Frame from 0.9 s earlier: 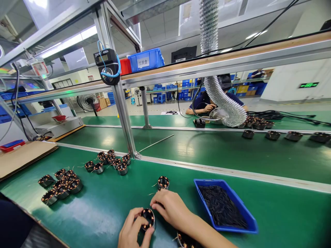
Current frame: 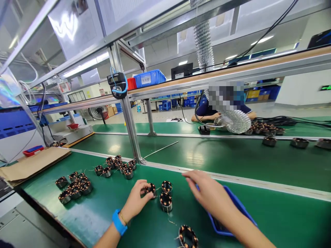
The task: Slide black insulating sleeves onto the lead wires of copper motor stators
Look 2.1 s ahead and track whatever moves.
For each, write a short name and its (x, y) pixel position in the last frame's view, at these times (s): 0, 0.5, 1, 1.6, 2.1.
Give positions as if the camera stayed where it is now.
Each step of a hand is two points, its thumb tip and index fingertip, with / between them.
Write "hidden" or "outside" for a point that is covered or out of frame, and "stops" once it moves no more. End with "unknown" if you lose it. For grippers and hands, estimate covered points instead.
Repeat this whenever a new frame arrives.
copper-wound motor stator: (128, 173) (130, 202) (151, 229) stops
left hand: (145, 188)/(146, 187) (132, 206)/(133, 206) (146, 236)/(151, 230) (145, 240)/(153, 236) (145, 238)/(152, 235)
right hand: (189, 181)/(183, 179) (219, 200)/(214, 203) (171, 206)/(161, 205) (161, 208)/(150, 207) (159, 211)/(151, 214)

